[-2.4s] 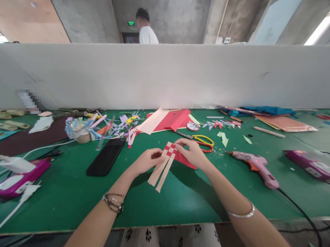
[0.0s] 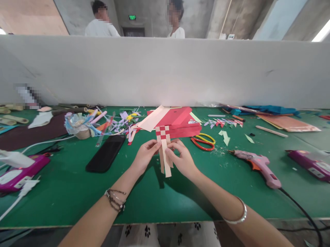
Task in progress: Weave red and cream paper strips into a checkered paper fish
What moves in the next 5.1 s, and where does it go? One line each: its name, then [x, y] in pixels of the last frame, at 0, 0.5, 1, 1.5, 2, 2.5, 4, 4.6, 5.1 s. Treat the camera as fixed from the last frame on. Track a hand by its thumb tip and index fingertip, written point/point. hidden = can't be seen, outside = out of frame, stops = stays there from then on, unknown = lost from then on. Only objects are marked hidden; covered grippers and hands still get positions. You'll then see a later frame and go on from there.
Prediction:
red and cream woven paper piece: [163, 134] [164, 136] [162, 140] [161, 143] [162, 143] [162, 142] [148, 136] [140, 131] [141, 133]
scissors with orange and yellow handles: [196, 139] [196, 139] [196, 139] [196, 139] [196, 139] [196, 139] [194, 139] [203, 107] [172, 151]
left hand: [164, 144]/[162, 146] [163, 145]/[163, 148] [158, 140]/[158, 147] [165, 145]/[163, 150] [163, 145]/[161, 155] [161, 145]/[161, 149] [155, 138]/[151, 140] [148, 131]/[144, 135] [148, 130]/[143, 133]
right hand: [167, 149]/[165, 151] [166, 149]/[165, 153] [172, 149]/[168, 152] [173, 146]/[172, 150] [175, 143]/[175, 147] [177, 142]/[176, 145] [200, 138]/[196, 139] [199, 114]/[203, 114] [166, 155]/[178, 157]

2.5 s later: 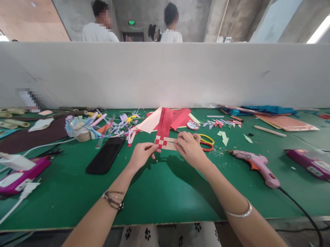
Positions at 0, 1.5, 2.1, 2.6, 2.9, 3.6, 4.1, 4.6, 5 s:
red and cream woven paper piece: [161, 143] [147, 137] [140, 133] [140, 135] [137, 134] [139, 134] [139, 134] [142, 135] [143, 136]
scissors with orange and yellow handles: [202, 141] [193, 139] [200, 109] [172, 150] [175, 146] [174, 148] [174, 148] [177, 146] [177, 147]
left hand: [160, 146]/[160, 150] [154, 139]/[151, 141] [147, 132]/[143, 137] [147, 132]/[143, 134] [143, 131]/[139, 134] [146, 133]/[141, 133] [147, 134]/[145, 133] [148, 135]/[147, 140] [150, 136]/[148, 143]
right hand: [176, 142]/[175, 146] [198, 139]/[195, 139] [197, 115]/[201, 115] [165, 156]/[177, 158] [169, 152]/[178, 153] [167, 153]/[177, 153] [169, 153]/[177, 151] [171, 151]/[178, 148] [173, 151]/[180, 147]

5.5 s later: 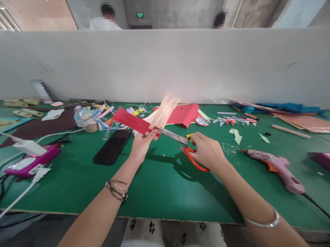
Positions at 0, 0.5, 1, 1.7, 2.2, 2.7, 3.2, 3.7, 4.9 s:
scissors with orange and yellow handles: [186, 142] [186, 143] [187, 143] [189, 140] [193, 135] [184, 144] stops
left hand: [160, 130]/[155, 138] [160, 132]/[156, 138] [161, 132]/[156, 134] [160, 130]/[154, 134] [153, 130]/[152, 130] [152, 128]/[150, 126] [153, 125]/[149, 124] [156, 127]/[153, 125] [156, 128]/[152, 130]
right hand: [182, 146]/[188, 142] [181, 148]/[187, 144] [182, 148]/[187, 144] [182, 145]/[195, 150] [186, 140]/[197, 144] [178, 149]/[187, 150] [178, 147]/[188, 149] [179, 148]/[187, 148] [177, 149]/[188, 152]

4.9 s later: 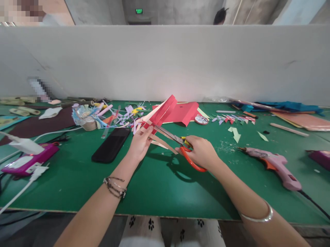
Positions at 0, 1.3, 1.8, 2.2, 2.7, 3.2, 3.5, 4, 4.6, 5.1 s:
red and cream woven paper piece: [148, 126] [151, 128] [159, 137] [160, 138] [151, 130] [144, 135] [146, 141] [149, 140] [136, 136] [138, 139]
scissors with orange and yellow handles: [183, 143] [200, 129] [205, 127] [206, 127] [204, 127] [196, 133] [188, 136] [173, 147] [195, 131] [190, 134]
short red paper strip: hidden hidden [162, 127] [164, 126] [161, 133] [159, 140] [157, 159] [161, 159] [181, 130] [173, 144]
left hand: [155, 126]/[151, 128] [154, 129]/[151, 131] [159, 136]/[159, 139] [156, 135]/[162, 139] [148, 129]/[151, 131] [146, 133]/[136, 136] [151, 137]/[140, 142] [155, 134]/[144, 138] [137, 121]/[130, 137] [142, 123]/[134, 138]
right hand: [176, 147]/[187, 150] [193, 131]/[203, 141] [198, 131]/[205, 141] [197, 129]/[206, 140] [197, 129]/[207, 141] [190, 134]/[201, 143] [179, 141]/[185, 148] [163, 165]/[168, 153] [180, 138]/[190, 139] [177, 143]/[187, 144]

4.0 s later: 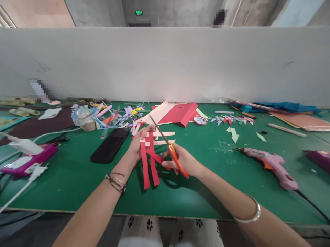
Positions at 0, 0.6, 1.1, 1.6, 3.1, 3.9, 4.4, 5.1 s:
red and cream woven paper piece: [147, 140] [134, 136] [136, 139] [139, 140] [157, 132] [153, 133] [153, 137] [146, 145]
scissors with orange and yellow handles: [171, 148] [192, 131] [188, 134] [191, 133] [196, 132] [199, 131] [201, 130] [182, 138]
short red paper strip: [159, 159] [178, 130] [175, 145] [173, 161] stops
left hand: [153, 134]/[143, 138] [135, 122]/[129, 137] [140, 123]/[132, 138] [144, 126]/[135, 138] [159, 138]/[159, 136] [159, 134]/[154, 138] unknown
right hand: [161, 165]/[166, 153] [178, 139]/[188, 140] [175, 143]/[185, 144] [180, 133]/[179, 140] [183, 136]/[190, 138] [183, 134]/[192, 136] [190, 129]/[188, 135] [168, 152]/[176, 148]

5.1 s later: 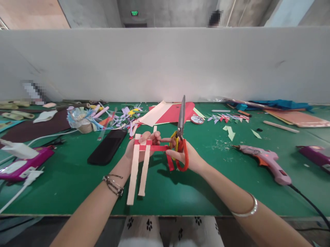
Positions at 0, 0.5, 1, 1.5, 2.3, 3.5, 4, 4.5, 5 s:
red and cream woven paper piece: [143, 145] [157, 128] [160, 132] [163, 138] [163, 136] [162, 137] [160, 139] [150, 146] [126, 161]
scissors with orange and yellow handles: [179, 138] [187, 133] [183, 138] [178, 141] [179, 141] [196, 132] [189, 132] [170, 131] [175, 133]
left hand: [147, 135]/[139, 144] [145, 123]/[157, 128] [160, 134]/[157, 126] [166, 140]/[159, 136] [162, 136]/[160, 138] [160, 139]/[158, 136] [159, 139]/[158, 138] [149, 147]/[149, 147] [123, 162]/[123, 159]
right hand: [165, 152]/[173, 147] [173, 141]/[182, 141] [171, 146]/[180, 146] [166, 152]/[175, 151] [167, 152]/[176, 150] [193, 137]/[196, 139] [190, 137]/[190, 135] [168, 141]/[165, 132] [166, 158]/[157, 153]

